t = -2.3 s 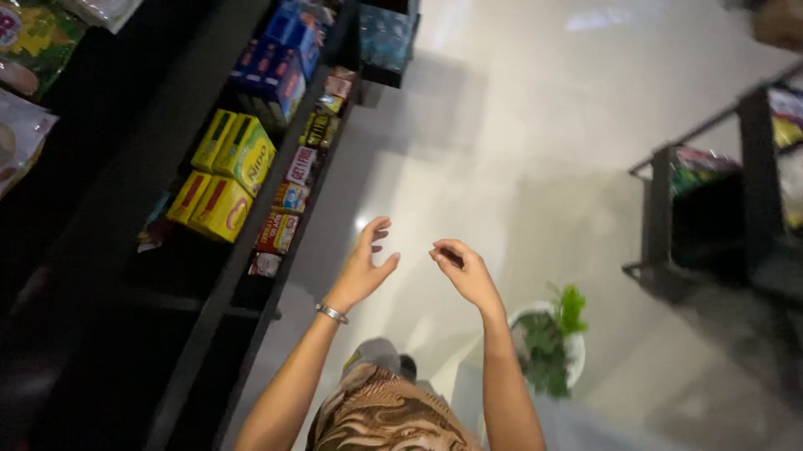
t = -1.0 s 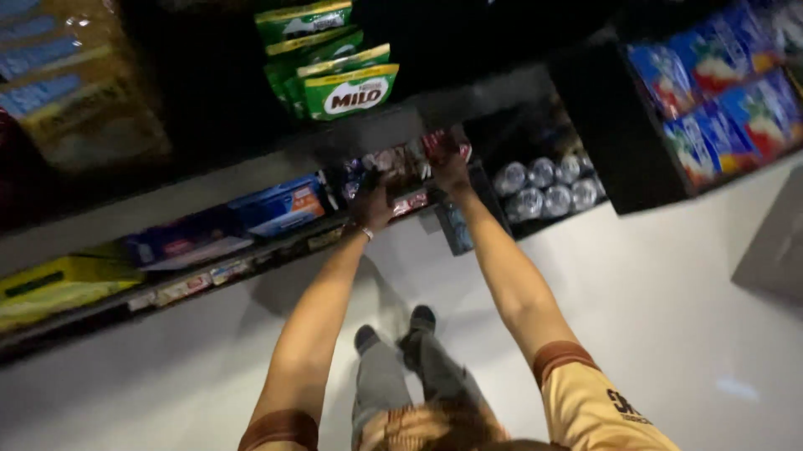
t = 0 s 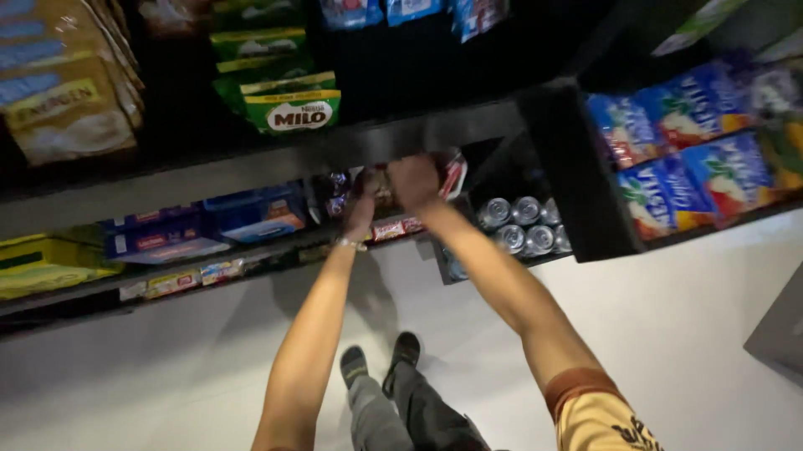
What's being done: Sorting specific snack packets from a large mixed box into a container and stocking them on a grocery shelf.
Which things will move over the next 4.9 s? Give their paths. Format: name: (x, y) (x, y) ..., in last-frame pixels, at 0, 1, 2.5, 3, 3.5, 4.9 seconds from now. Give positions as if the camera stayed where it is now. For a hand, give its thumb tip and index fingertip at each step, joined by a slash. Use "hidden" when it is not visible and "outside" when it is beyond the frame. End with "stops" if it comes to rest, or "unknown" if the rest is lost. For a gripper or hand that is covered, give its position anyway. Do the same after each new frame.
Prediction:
small white plastic basket of red sachets: (386, 185) (539, 340) (185, 442) outside outside outside
left hand: (369, 176)/(372, 165) (511, 332)/(518, 326) outside/(186, 423) outside outside outside
right hand: (395, 174)/(399, 174) (558, 388)/(571, 364) outside outside outside outside

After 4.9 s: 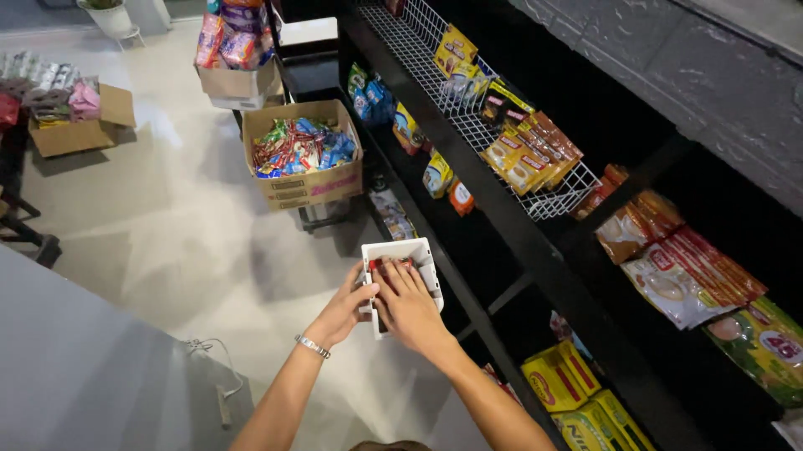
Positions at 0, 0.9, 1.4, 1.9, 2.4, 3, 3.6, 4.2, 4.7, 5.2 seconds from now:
small white plastic basket of red sachets: (401, 283) (384, 288) (385, 274) (388, 278) (413, 280) (416, 285) (420, 284) (400, 276) (385, 259) (309, 214)
left hand: (373, 286)/(369, 262) (354, 276)/(362, 262) (356, 263)/(358, 250) (359, 268)/(363, 255) (385, 267)/(386, 254) (388, 269)/(392, 261) (393, 270)/(396, 261) (372, 263)/(376, 257) (355, 247)/(362, 243) (279, 214)/(288, 211)
right hand: (378, 301)/(378, 269) (383, 309)/(369, 279) (374, 305)/(366, 266) (369, 316)/(369, 264) (391, 308)/(393, 256) (390, 313)/(393, 255) (397, 322)/(399, 258) (380, 305)/(377, 249) (384, 280)/(367, 239) (313, 223)/(291, 202)

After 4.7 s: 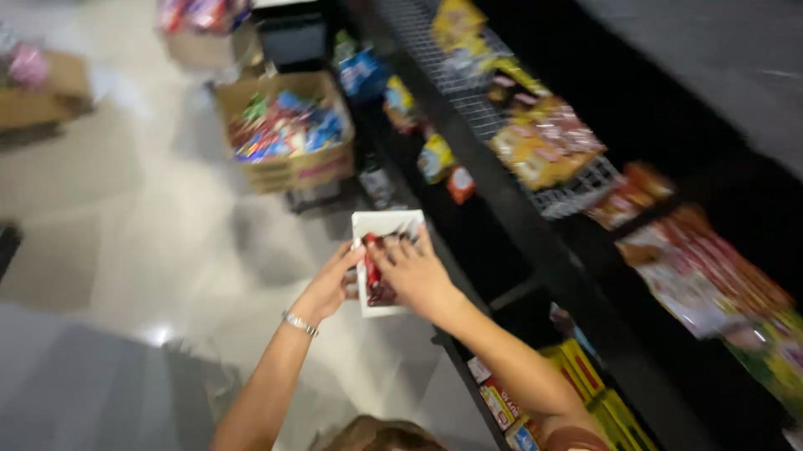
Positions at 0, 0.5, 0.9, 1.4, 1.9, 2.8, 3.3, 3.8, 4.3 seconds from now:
small white plastic basket of red sachets: (390, 261) (303, 209) (235, 170) (243, 170) (220, 156) (180, 143) (182, 137) (191, 128) (185, 113)
red stick sachet: hidden hidden hidden (283, 153) (289, 162) (174, 132) (169, 129) hidden hidden
left hand: (358, 250)/(364, 242) (270, 211)/(279, 205) (209, 171)/(217, 169) (228, 174)/(237, 176) (209, 160)/(199, 170) (176, 144)/(173, 162) (169, 141)/(172, 157) (182, 128)/(180, 150) (178, 116)/(180, 137)
right hand: (391, 286)/(371, 242) (309, 220)/(283, 197) (243, 178)/(227, 158) (298, 163)/(295, 157) (290, 157)/(285, 155) (183, 119)/(175, 116) (176, 121)/(168, 115) (182, 126)/(179, 125) (177, 114)/(168, 107)

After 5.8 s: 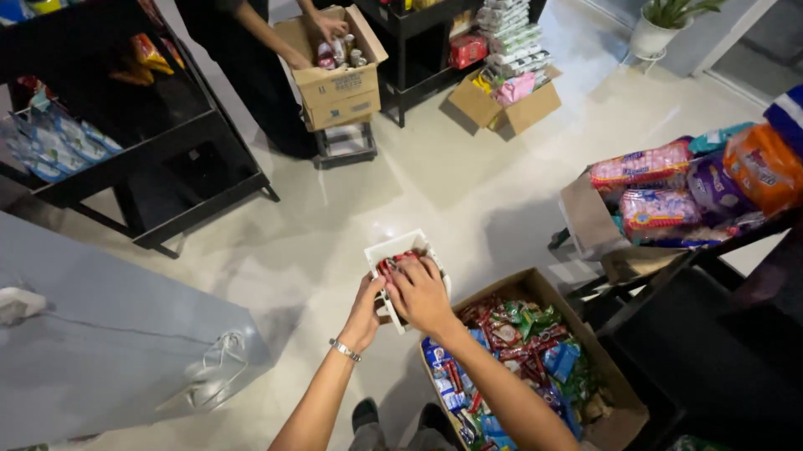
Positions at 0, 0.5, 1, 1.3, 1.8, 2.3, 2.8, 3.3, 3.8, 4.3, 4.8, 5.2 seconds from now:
small white plastic basket of red sachets: (408, 277) (418, 281) (409, 265) (413, 312) (423, 333) (424, 344) (426, 343) (429, 335) (445, 324) (449, 317) (457, 324) (433, 335)
left hand: (381, 278)/(386, 269) (393, 286)/(389, 272) (385, 275)/(383, 259) (396, 320)/(389, 304) (405, 340)/(396, 323) (407, 347)/(394, 332) (410, 348)/(396, 333) (414, 339)/(400, 324) (431, 334)/(418, 316) (431, 328)/(421, 314) (438, 333)/(429, 316) (416, 341)/(409, 321)
right hand: (389, 284)/(392, 271) (402, 290)/(399, 271) (500, 264)/(514, 243) (511, 332)/(514, 321) (461, 322)/(476, 303) (478, 319)/(482, 316) (482, 345)/(485, 344) (485, 329)/(492, 324) (460, 320)/(450, 318) (439, 319)/(444, 309) (448, 330)/(449, 319) (501, 363)/(504, 356)

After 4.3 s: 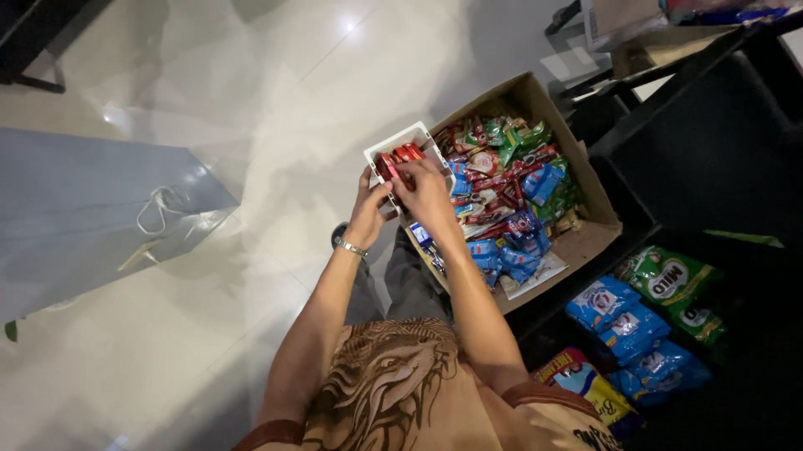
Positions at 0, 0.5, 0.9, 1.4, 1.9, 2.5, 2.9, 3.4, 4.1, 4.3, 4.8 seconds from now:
small white plastic basket of red sachets: (409, 167) (420, 173) (393, 186) (389, 185) (395, 190) (384, 207) (383, 210) (398, 208) (408, 203) (397, 201) (373, 199)
red stick sachet: (409, 154) (427, 162) hidden hidden hidden hidden hidden hidden hidden hidden hidden
red stick sachet: hidden hidden (455, 227) (455, 227) (455, 227) (446, 214) (443, 214) (429, 222) (397, 189) hidden hidden
left hand: (388, 185)/(376, 164) (397, 189)/(386, 165) (372, 197)/(363, 172) (369, 197)/(359, 173) (373, 200)/(364, 176) (361, 213)/(356, 189) (359, 215)/(354, 192) (377, 217)/(369, 192) (384, 212)/(379, 186) (375, 211)/(369, 186) (348, 211)/(342, 185)
right hand: (395, 180)/(401, 165) (407, 189)/(408, 174) (470, 207)/(473, 198) (476, 204)/(480, 208) (446, 222)/(471, 217) (455, 236)/(456, 230) (458, 235)/(456, 228) (443, 217)/(456, 203) (387, 203)/(395, 197) (418, 207)/(419, 198) (428, 215)/(428, 203)

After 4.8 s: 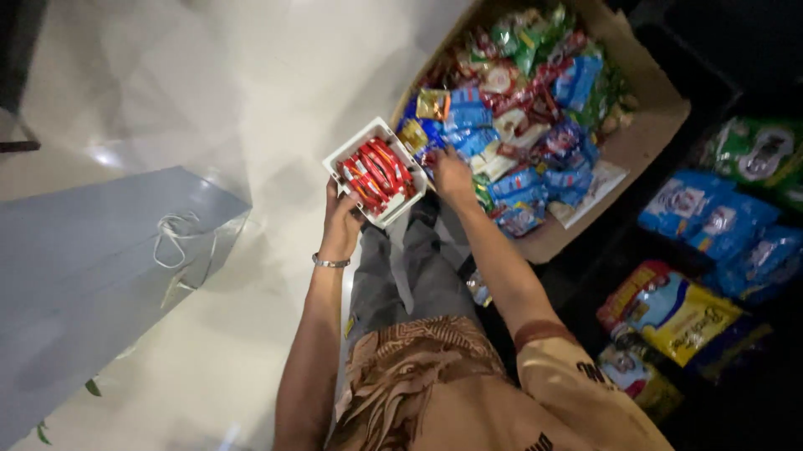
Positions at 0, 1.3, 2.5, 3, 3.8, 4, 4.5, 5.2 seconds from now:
small white plastic basket of red sachets: (376, 173) (408, 163) (421, 152) (424, 154) (417, 152) (413, 152) (421, 145) (434, 118)
red stick sachet: hidden (507, 120) (419, 142) (423, 139) hidden hidden hidden hidden
dark red stick sachet: hidden hidden hidden hidden (518, 107) (518, 107) (515, 115) (510, 131)
left hand: (354, 195)/(340, 168) (385, 176)/(380, 155) (403, 168)/(393, 145) (405, 170)/(396, 145) (393, 169)/(385, 144) (389, 168)/(382, 146) (397, 159)/(387, 133) (410, 127)/(404, 102)
right hand: (440, 168)/(435, 155) (499, 144)/(505, 132) (414, 158)/(422, 131) (409, 168)/(408, 139) (498, 153)/(501, 156) (495, 159)/(499, 158) (517, 112)/(529, 109) (521, 127)/(520, 119)

